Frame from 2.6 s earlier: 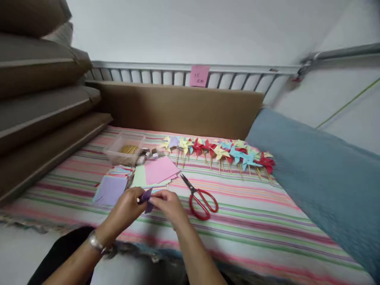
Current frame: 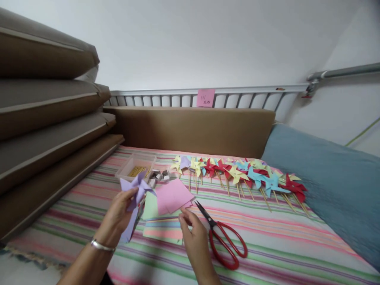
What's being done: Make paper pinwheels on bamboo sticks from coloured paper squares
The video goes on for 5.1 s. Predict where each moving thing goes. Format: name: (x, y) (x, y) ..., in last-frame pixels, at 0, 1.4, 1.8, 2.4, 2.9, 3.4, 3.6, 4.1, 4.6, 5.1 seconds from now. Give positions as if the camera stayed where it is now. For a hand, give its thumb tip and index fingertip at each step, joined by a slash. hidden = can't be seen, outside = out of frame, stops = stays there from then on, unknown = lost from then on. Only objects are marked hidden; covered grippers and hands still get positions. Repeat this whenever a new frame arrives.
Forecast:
purple paper pinwheel: (139, 187) hidden hidden (119, 167) (145, 176) (150, 181) (150, 181) (150, 183) (156, 188) (161, 192)

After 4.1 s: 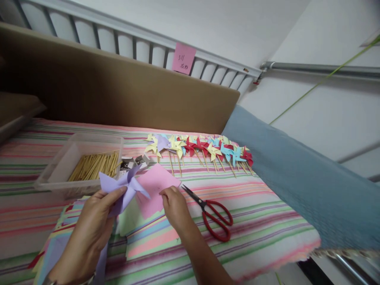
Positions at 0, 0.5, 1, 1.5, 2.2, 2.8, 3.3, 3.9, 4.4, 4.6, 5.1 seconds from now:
purple paper pinwheel: (127, 187) (139, 191) (147, 195) (149, 199) (151, 197) (153, 199) (154, 199) (154, 200) (155, 202) stops
left hand: (129, 190)/(126, 187) (142, 192)/(140, 193) (149, 194)/(146, 195) (152, 197)/(151, 193) (152, 195)/(150, 192) (155, 198)/(155, 194) (155, 197)/(157, 192) (157, 198)/(157, 195) (159, 201)/(157, 196) stops
right hand: (165, 195)/(159, 194) (173, 186)/(173, 185) (170, 190)/(167, 189) (159, 201)/(151, 202) (160, 201)/(157, 203) (160, 200)/(156, 203) (160, 202)/(156, 204) (160, 202)/(158, 204) (160, 201)/(160, 203) stops

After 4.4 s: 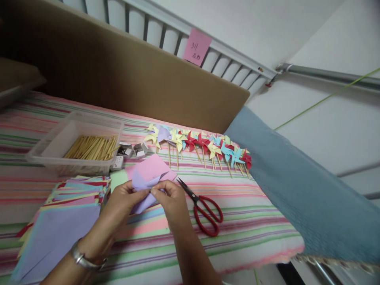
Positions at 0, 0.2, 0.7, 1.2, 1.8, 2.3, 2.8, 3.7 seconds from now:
purple paper pinwheel: (149, 189) (150, 190) (150, 189) (150, 190) (148, 187) (151, 188) (144, 181) (142, 181)
small metal pin: hidden hidden hidden hidden hidden hidden (164, 176) (142, 181)
left hand: (153, 189)/(151, 184) (154, 190)/(152, 186) (155, 190)/(154, 185) (153, 191)/(155, 186) (151, 188)/(150, 184) (149, 192)/(152, 189) (147, 181)/(143, 180) (145, 181)/(145, 176)
right hand: (154, 190)/(154, 191) (154, 189)/(154, 191) (155, 189)/(155, 191) (152, 191)/(155, 195) (156, 191)/(153, 189) (159, 182)/(156, 177) (163, 180)/(162, 175) (155, 188)/(149, 179)

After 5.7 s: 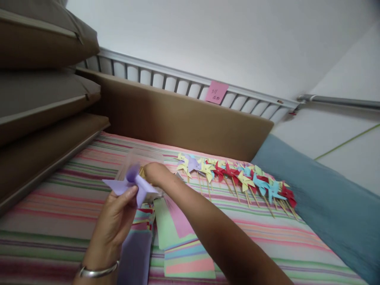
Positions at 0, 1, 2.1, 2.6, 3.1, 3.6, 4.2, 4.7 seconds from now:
purple paper pinwheel: (134, 185) (240, 231) (234, 230) (232, 230) stops
bamboo stick: hidden (222, 225) (216, 222) stops
left hand: (138, 186)/(135, 184) (211, 228)/(219, 229) (210, 227)/(215, 226) (208, 227)/(213, 225) (207, 227)/(212, 227) (204, 227)/(212, 229) (200, 225)/(209, 228) (201, 225)/(209, 229)
right hand: (143, 177)/(143, 175) (220, 228)/(217, 224) (219, 234)/(213, 225) (217, 232)/(213, 225) (218, 233)/(214, 225) (220, 233)/(216, 225) (220, 230)/(216, 228) (219, 230)/(216, 229)

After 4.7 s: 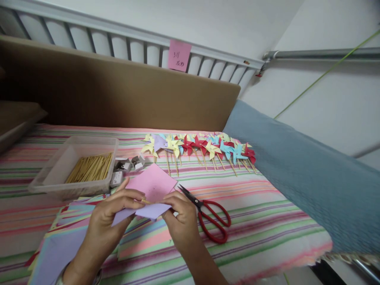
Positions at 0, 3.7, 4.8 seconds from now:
purple paper pinwheel: (145, 210) (195, 149) (195, 149)
bamboo stick: (148, 202) (199, 166) (199, 166)
left hand: (138, 208)/(145, 210) (93, 184)/(94, 177) unknown
right hand: (162, 206)/(155, 207) (168, 194)/(166, 190) (96, 242)/(101, 230)

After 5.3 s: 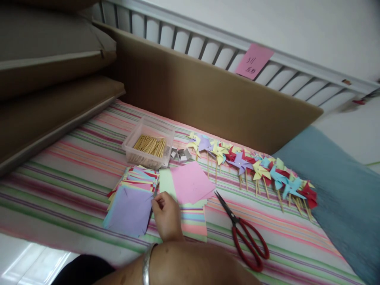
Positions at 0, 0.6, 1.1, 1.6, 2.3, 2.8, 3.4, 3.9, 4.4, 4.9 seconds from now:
purple paper square with slits: (131, 211) (197, 181) (193, 182) (178, 169) (183, 197) (176, 171) (174, 172) (177, 173) (173, 170) (197, 213)
red-handled scissors: (242, 231) (242, 231) (242, 231) (239, 226) (280, 259) (221, 235) (206, 235) (205, 232) (203, 234) (244, 220)
right hand: (155, 200)/(154, 204) (220, 188)/(221, 192) (220, 194)/(222, 197) (243, 232)/(240, 221) (277, 271)/(268, 237) (213, 225)/(202, 215) (194, 234)/(190, 229) (193, 230)/(189, 226) (199, 239)/(192, 231) (229, 219)/(230, 198)

